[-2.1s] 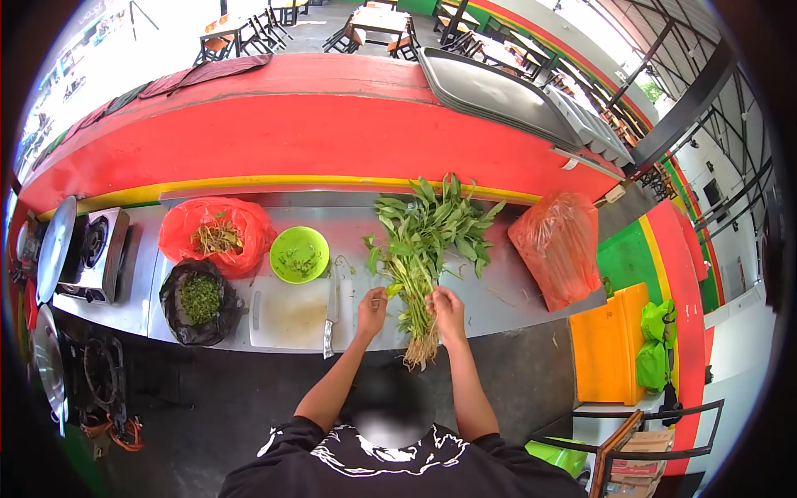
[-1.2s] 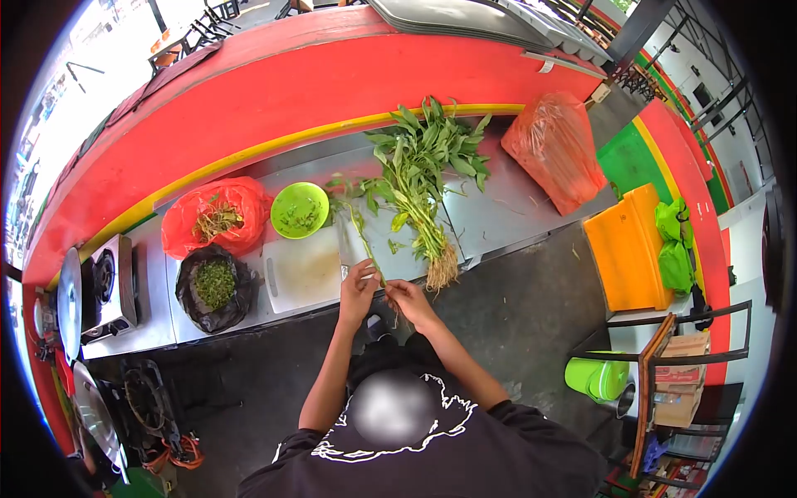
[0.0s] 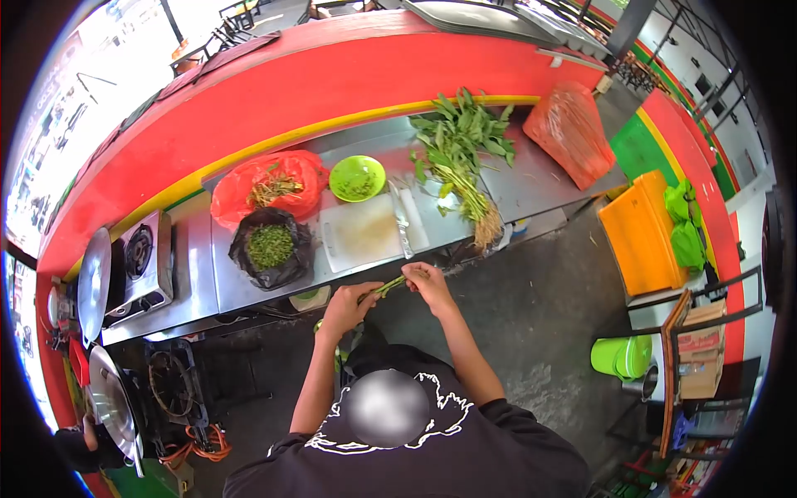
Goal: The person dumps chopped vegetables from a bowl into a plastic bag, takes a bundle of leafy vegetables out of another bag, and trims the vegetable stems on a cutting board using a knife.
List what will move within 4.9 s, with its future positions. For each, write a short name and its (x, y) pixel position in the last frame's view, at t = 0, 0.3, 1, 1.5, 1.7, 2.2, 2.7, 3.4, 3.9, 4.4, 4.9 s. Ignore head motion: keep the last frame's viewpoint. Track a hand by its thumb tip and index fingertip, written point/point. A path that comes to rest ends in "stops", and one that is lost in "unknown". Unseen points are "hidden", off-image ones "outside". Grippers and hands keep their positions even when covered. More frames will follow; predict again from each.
single leafy green stalk: (356, 311) (327, 275) (328, 257) (332, 247) (334, 247) (336, 249) (329, 189) (375, 210) (360, 215) stops
steel kitchen knife: (401, 220) (401, 218) (405, 230) (399, 254) (398, 254) (394, 240) (419, 236) (427, 237) (426, 244) (433, 252) (421, 244)
brown stalk root end: (413, 274) (380, 239) (377, 223) (388, 220) (393, 220) (393, 211) (393, 211) (393, 211) (393, 211) (395, 215) (310, 171)
left hand: (376, 296)/(381, 283) (350, 259)/(354, 251) (362, 233)/(365, 229) (369, 232)/(377, 225) (370, 232)/(380, 226) (373, 235)/(378, 228) (365, 151)/(368, 146) (335, 226)/(331, 225) (363, 247)/(363, 256) (388, 224)/(390, 218) (318, 184)/(316, 176)
right hand: (404, 268)/(402, 271) (400, 240)/(410, 232) (404, 249)/(413, 237) (405, 272)/(409, 262) (407, 270)/(409, 258) (405, 254)/(407, 244) (422, 251)/(417, 258) (427, 249)/(420, 257) (425, 257)/(420, 266) (431, 269)/(426, 277) (418, 262)/(412, 269)

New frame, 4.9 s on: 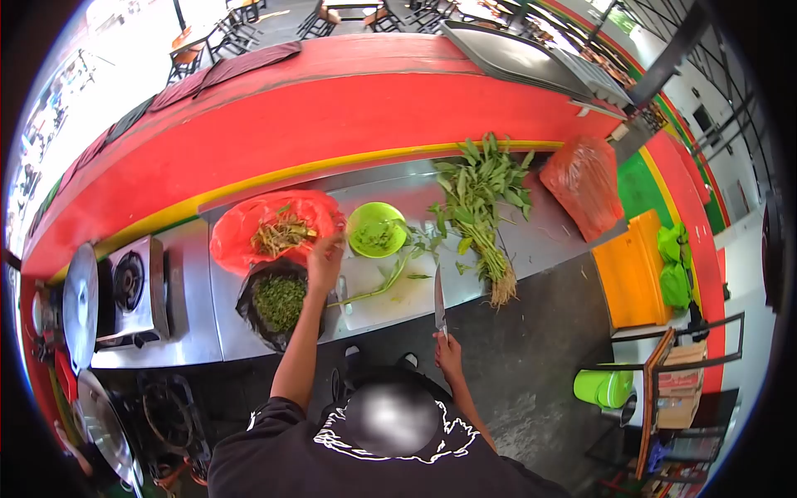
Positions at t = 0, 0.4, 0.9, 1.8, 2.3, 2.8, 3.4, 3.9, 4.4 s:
single leafy green stalk: (389, 283) (380, 285) (391, 281) (408, 259) (418, 251) (435, 256) (436, 256) (435, 255) (384, 266)
steel kitchen knife: (440, 305) (421, 303) (430, 306) (447, 295) (443, 298) (451, 300) (447, 305) (451, 297) (441, 295)
lime green bowl: (376, 230) (376, 230) (376, 230) (376, 230) (376, 230) (376, 230) (375, 207) stops
left hand: (342, 246)/(339, 235) (356, 300)/(354, 289) (353, 304)/(353, 301) (405, 303)/(397, 297) (417, 297)/(415, 290) (417, 291)/(416, 283) (372, 226)/(364, 226) (425, 301)/(417, 294) (397, 292)/(396, 292)
right hand: (441, 330)/(433, 335) (426, 326)/(416, 331) (435, 329)/(425, 334) (458, 318)/(447, 324) (458, 320)/(445, 328) (463, 320)/(450, 329) (459, 321)/(448, 331) (462, 316)/(450, 325) (454, 317)/(443, 326)

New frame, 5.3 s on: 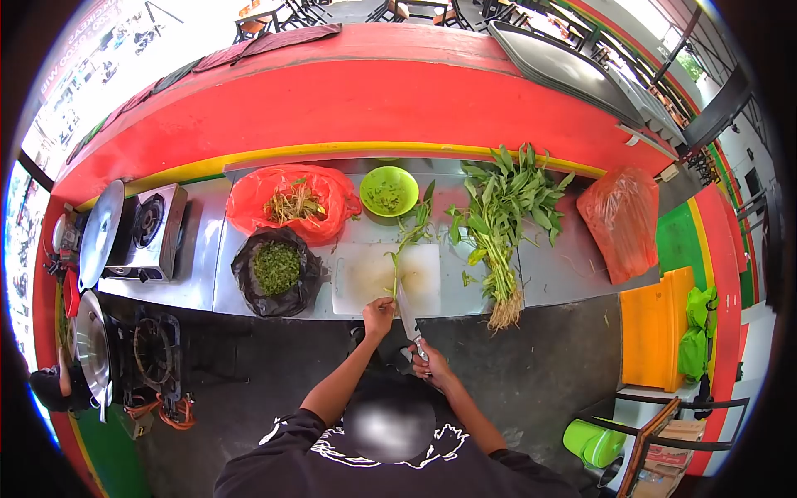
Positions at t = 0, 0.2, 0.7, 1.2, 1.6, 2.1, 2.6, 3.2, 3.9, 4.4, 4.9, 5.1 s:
single leafy green stalk: (397, 258) (398, 257) (401, 259) (413, 262) (414, 261) (414, 260) (414, 262) (414, 262) (406, 256) (410, 269) stops
left hand: (392, 301)/(392, 297) (391, 300)/(391, 296) (391, 304)/(389, 295) (394, 313)/(395, 303) (396, 312)/(395, 303) (395, 313)/(394, 303) (396, 312)/(395, 303) (391, 310)/(394, 302) (382, 303)/(387, 304) (378, 311)/(382, 311) stops
right hand: (423, 336)/(411, 349) (417, 340)/(409, 353) (423, 338)/(413, 351) (426, 338)/(415, 351) (427, 340)/(415, 352) (424, 341)/(411, 354) (426, 343)/(411, 356) (413, 345)/(401, 357) (411, 344)/(397, 356) (414, 343)/(398, 353) (411, 342)/(394, 352) (408, 341)/(390, 352)

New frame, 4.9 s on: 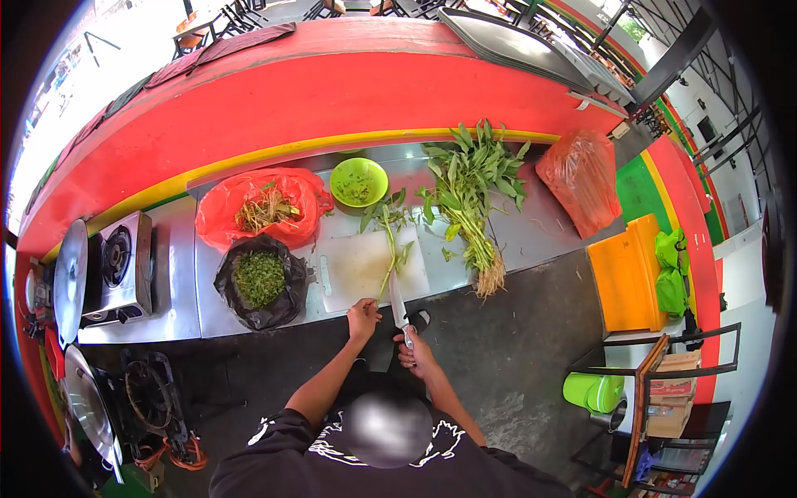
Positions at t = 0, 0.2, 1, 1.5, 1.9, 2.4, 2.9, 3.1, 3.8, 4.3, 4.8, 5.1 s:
left hand: (374, 300)/(375, 300) (374, 301)/(375, 300) (376, 297)/(372, 295) (373, 301)/(375, 302) (378, 307)/(383, 306) (374, 292)/(381, 293) (374, 300)/(377, 298) (375, 301)/(378, 299) (373, 302)/(376, 300) (377, 300)/(375, 298) (386, 273)/(380, 269) (383, 271)/(379, 268)

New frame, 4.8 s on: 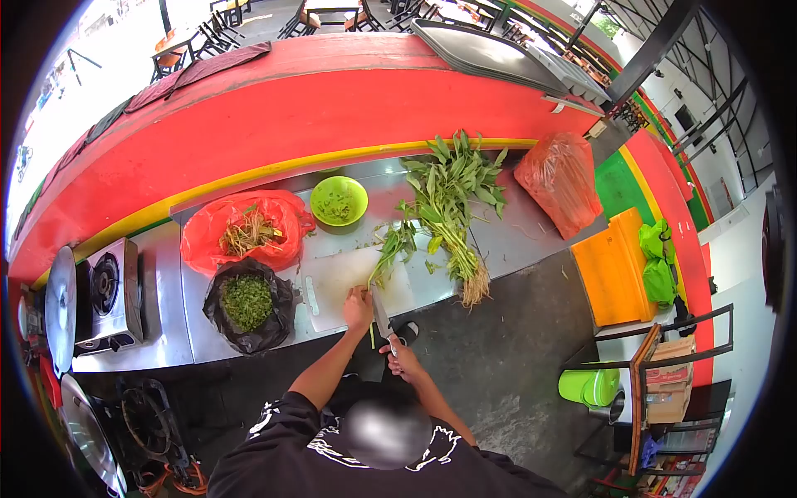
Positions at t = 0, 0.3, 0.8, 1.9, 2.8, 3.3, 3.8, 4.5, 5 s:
left hand: (371, 290)/(365, 285) (368, 287)/(364, 285) (371, 291)/(369, 289) (362, 288)/(366, 290) (360, 301)/(362, 292) (354, 299)/(358, 290) (356, 307)/(356, 299) stops

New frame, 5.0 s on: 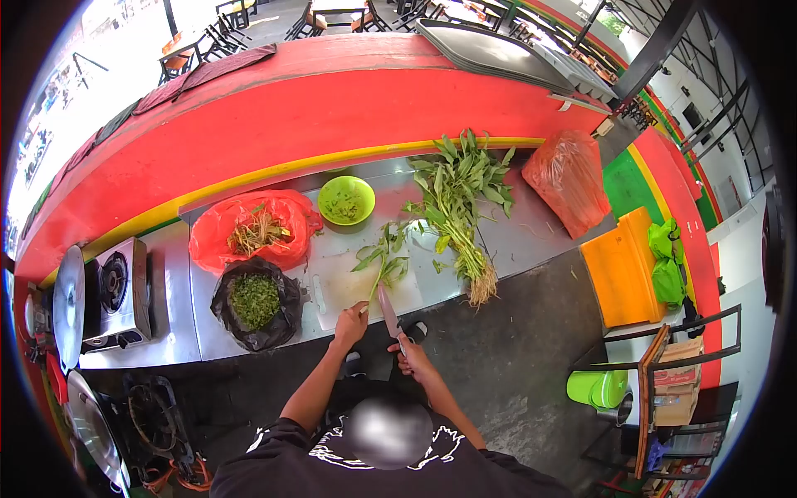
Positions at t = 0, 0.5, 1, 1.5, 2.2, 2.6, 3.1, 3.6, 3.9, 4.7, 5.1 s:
single leafy green stalk: (375, 284) (373, 287) (372, 291) (367, 288) (356, 265) (372, 262) (368, 290) (364, 292) (365, 294) (359, 298) (358, 299)
left hand: (366, 309)/(366, 301) (366, 306)/(366, 299) (369, 291)/(369, 292) (367, 288)/(365, 287) (363, 261)/(360, 251) (374, 263)/(374, 252) (366, 296)/(364, 290) (363, 298)/(361, 292) (363, 300)/(361, 295) (357, 306)/(355, 300) (356, 306)/(354, 301)

